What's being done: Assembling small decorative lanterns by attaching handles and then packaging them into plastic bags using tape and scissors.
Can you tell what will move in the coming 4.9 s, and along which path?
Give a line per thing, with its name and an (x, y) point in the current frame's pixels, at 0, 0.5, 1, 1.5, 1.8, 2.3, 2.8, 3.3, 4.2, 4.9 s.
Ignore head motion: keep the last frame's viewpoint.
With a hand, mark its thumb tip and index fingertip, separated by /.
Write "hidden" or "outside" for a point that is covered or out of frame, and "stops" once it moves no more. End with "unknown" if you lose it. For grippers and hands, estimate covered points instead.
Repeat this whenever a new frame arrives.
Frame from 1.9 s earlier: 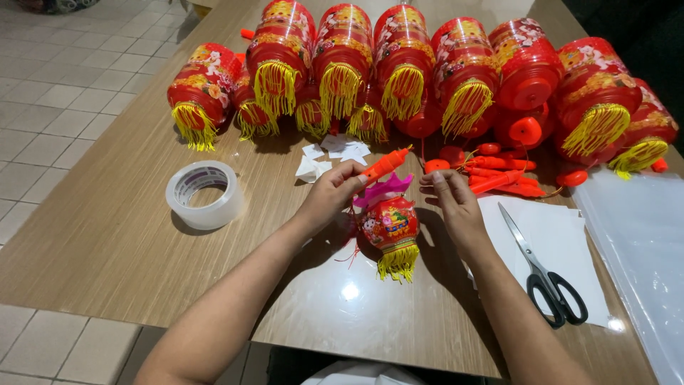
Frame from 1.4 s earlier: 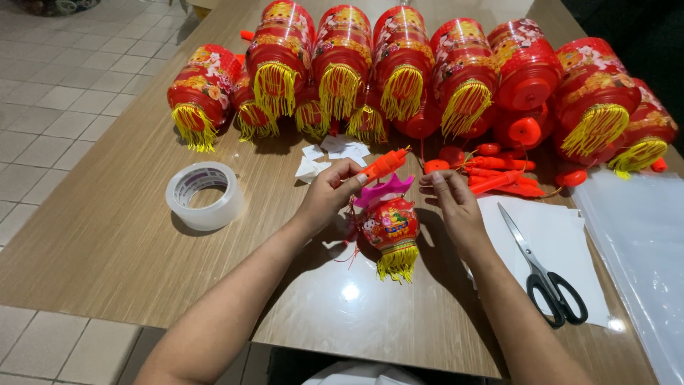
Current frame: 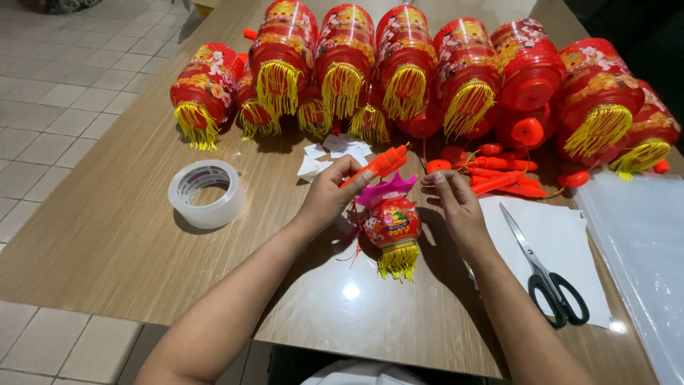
small red lantern with pink roof and yellow fringe: (391, 224) (389, 224) (394, 228) (397, 234) (394, 230) (397, 233) (399, 227) (400, 230) (407, 211) (404, 205)
orange-red lantern handle tube: (368, 172) (360, 166) (392, 196) (397, 209) (395, 205) (377, 213) (390, 200) (373, 215) (370, 185) (361, 166)
orange-red handle cap with cord: (398, 153) (388, 147) (426, 188) (433, 203) (432, 197) (423, 201) (432, 191) (425, 199) (441, 189) (477, 222)
blue and silver battery: hidden hidden hidden hidden hidden hidden hidden hidden (400, 161) (370, 131)
left hand: (372, 174)/(366, 180) (366, 167)/(356, 178) (386, 205)/(383, 193) (400, 217)/(404, 206) (391, 207)/(397, 213) (378, 198)/(384, 209) (394, 211)/(391, 192) (383, 196)/(388, 221) (367, 168)/(375, 197) (367, 168)/(373, 164)
right hand: (441, 176)/(426, 179) (400, 210)/(413, 178) (417, 196)/(431, 194) (418, 182)/(414, 220) (417, 199)/(414, 204) (413, 214)/(407, 191) (423, 193)/(426, 189) (416, 209)/(415, 190) (437, 195)/(433, 178) (476, 167)/(486, 214)

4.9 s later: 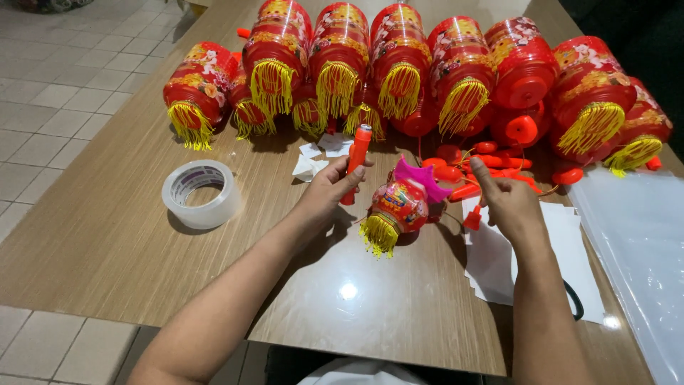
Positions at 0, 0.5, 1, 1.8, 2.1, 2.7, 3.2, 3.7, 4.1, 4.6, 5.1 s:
orange-red lantern handle tube: (356, 164) (401, 202) (425, 216) (405, 233) (404, 232) (403, 232) (399, 220) (418, 192) (423, 186) (441, 178) (436, 182)
blue and silver battery: (364, 128) (431, 188) (443, 184) (311, 130) (294, 150) (288, 152) (288, 159) stops
blue and silver battery: hidden hidden hidden hidden hidden hidden hidden hidden (376, 195) (271, 140) (278, 166)
left hand: (362, 166)/(368, 161) (401, 222)/(400, 183) (383, 191)/(387, 176) (300, 122)/(305, 122) (298, 149)/(292, 148) (294, 154)/(286, 153) (386, 203)/(390, 194) (377, 196)/(384, 202) (378, 195)/(380, 197) (284, 140)/(271, 142) (284, 165)/(276, 161)
right hand: (471, 164)/(481, 211) (397, 216)/(407, 198) (413, 214)/(415, 207) (388, 233)/(395, 227) (388, 233)/(395, 227) (389, 231)/(397, 225) (402, 233)/(398, 214) (426, 196)/(433, 179) (437, 190)/(443, 168) (448, 181)/(459, 186) (437, 195)/(445, 174)

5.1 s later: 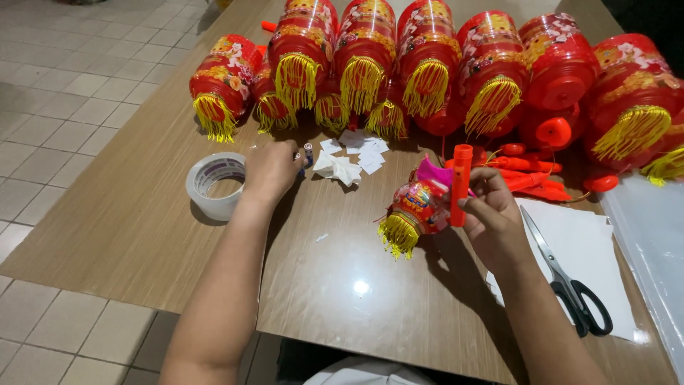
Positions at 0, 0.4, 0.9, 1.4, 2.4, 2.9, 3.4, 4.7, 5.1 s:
small red lantern with pink roof and yellow fringe: (420, 207) (420, 207) (420, 207) (420, 207) (420, 207) (420, 207) (444, 216) (429, 215) (429, 215)
orange-red lantern handle tube: (461, 185) (457, 189) (467, 192) (467, 193) (388, 196) (401, 208) (395, 199) (406, 209) (412, 212)
orange-red handle cap with cord: hidden hidden hidden hidden hidden (503, 229) (598, 177) (443, 215) (444, 216)
tiny whitish plastic scrap: (322, 237) (322, 237) (322, 239) (327, 215) stops
left hand: (304, 161)/(296, 157) (305, 165)/(297, 154) (319, 239)/(311, 224) (336, 204)/(333, 198) (399, 201)/(400, 178) (411, 218)/(416, 195) (404, 211)/(406, 185) (410, 220)/(417, 201) (415, 222)/(417, 203)
right hand: (461, 199)/(470, 178) (462, 205)/(467, 179) (463, 203)/(469, 180) (462, 202)/(466, 180) (456, 208)/(453, 186) (493, 234)/(506, 236) (606, 177)/(579, 165) (436, 230)/(439, 206) (440, 230)/(442, 207)

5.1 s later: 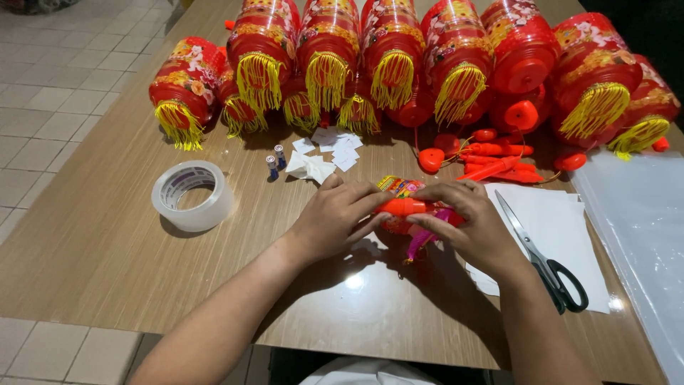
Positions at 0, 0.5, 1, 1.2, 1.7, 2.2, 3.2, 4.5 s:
orange-red lantern handle tube: (387, 206) (387, 207) (387, 207) (388, 207) (393, 210) (395, 211) (388, 209) (393, 193)
orange-red handle cap with cord: (418, 207) (423, 210) (420, 206) (416, 207) (422, 211) (421, 211) (425, 212) (437, 194)
left hand: (391, 216)/(391, 197) (389, 216)/(394, 200) (386, 213)/(394, 194) (386, 210)/(398, 196) (384, 212)/(401, 194) (387, 214)/(402, 202) (389, 218)/(397, 209) (383, 203)/(387, 180)
right hand: (416, 222)/(417, 199) (415, 220)/(413, 204) (419, 210)/(416, 202) (421, 206)/(416, 210) (418, 218)/(419, 217) (422, 207)/(424, 222) (412, 228)/(413, 201) (443, 190)/(424, 183)

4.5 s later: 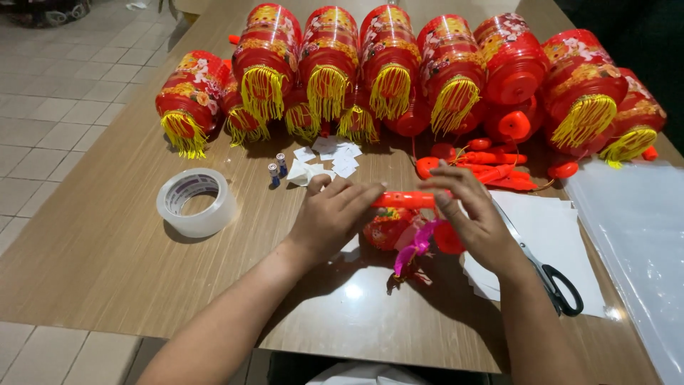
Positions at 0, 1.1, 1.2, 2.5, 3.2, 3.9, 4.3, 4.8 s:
small red lantern with pink roof and yellow fringe: (393, 229) (402, 215) (407, 210) (383, 231) (376, 232) stops
orange-red lantern handle tube: (391, 199) (329, 152) (334, 156) (352, 198) (347, 211) hidden hidden hidden
orange-red handle cap with cord: (433, 200) (330, 123) (333, 125) (359, 176) hidden hidden hidden hidden
black-handled scissors: (538, 264) (538, 264) (538, 264) (531, 256) (550, 254) (407, 180) (387, 157) (393, 164)
left hand: (382, 209)/(385, 186) (330, 174)/(334, 164) (332, 175)/(337, 170) (391, 208)/(352, 194) (375, 210)/(346, 209) (376, 218)/(353, 219) (380, 231)/(364, 200) (389, 231)/(377, 200)
right hand: (439, 195)/(421, 189) (395, 242)/(413, 182) (395, 231)/(414, 176) (515, 271)/(536, 252) (535, 257)/(556, 245) (404, 187)/(414, 184) (383, 161)/(397, 159) (384, 156)/(401, 152)

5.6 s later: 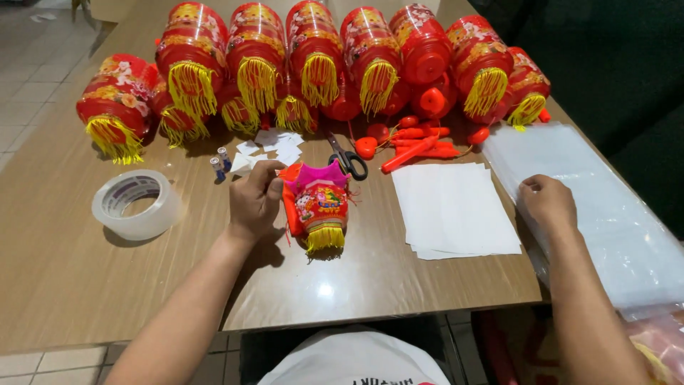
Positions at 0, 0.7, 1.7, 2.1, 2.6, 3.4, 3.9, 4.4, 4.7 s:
small red lantern with pink roof and yellow fringe: (322, 205) (322, 205) (322, 205) (322, 205) (322, 205) (364, 190) (368, 186) (366, 190) (359, 187)
orange-red lantern handle tube: (292, 213) (292, 213) (292, 213) (292, 213) (292, 213) (335, 219) (349, 225) (363, 230) (360, 223)
clear plastic bag: (586, 214) (534, 144) (324, 214) (170, 149) (142, 189) (239, 236) (274, 233) (239, 247) (252, 246)
left hand: (278, 180)/(282, 171) (258, 170)/(276, 176) (253, 244)/(261, 240) (41, 223)/(45, 240) (64, 230)/(68, 236) (272, 294)/(243, 260) (336, 355)/(318, 369) outside/(247, 383) (249, 314)/(259, 258)
right hand: (527, 185)/(524, 187) (555, 181)/(541, 160) (442, 233)/(428, 212) (381, 170)/(394, 158) (288, 254)/(293, 223) (362, 247)/(362, 241) (361, 209)/(355, 219) (369, 242)/(361, 224) (359, 236)/(358, 217)

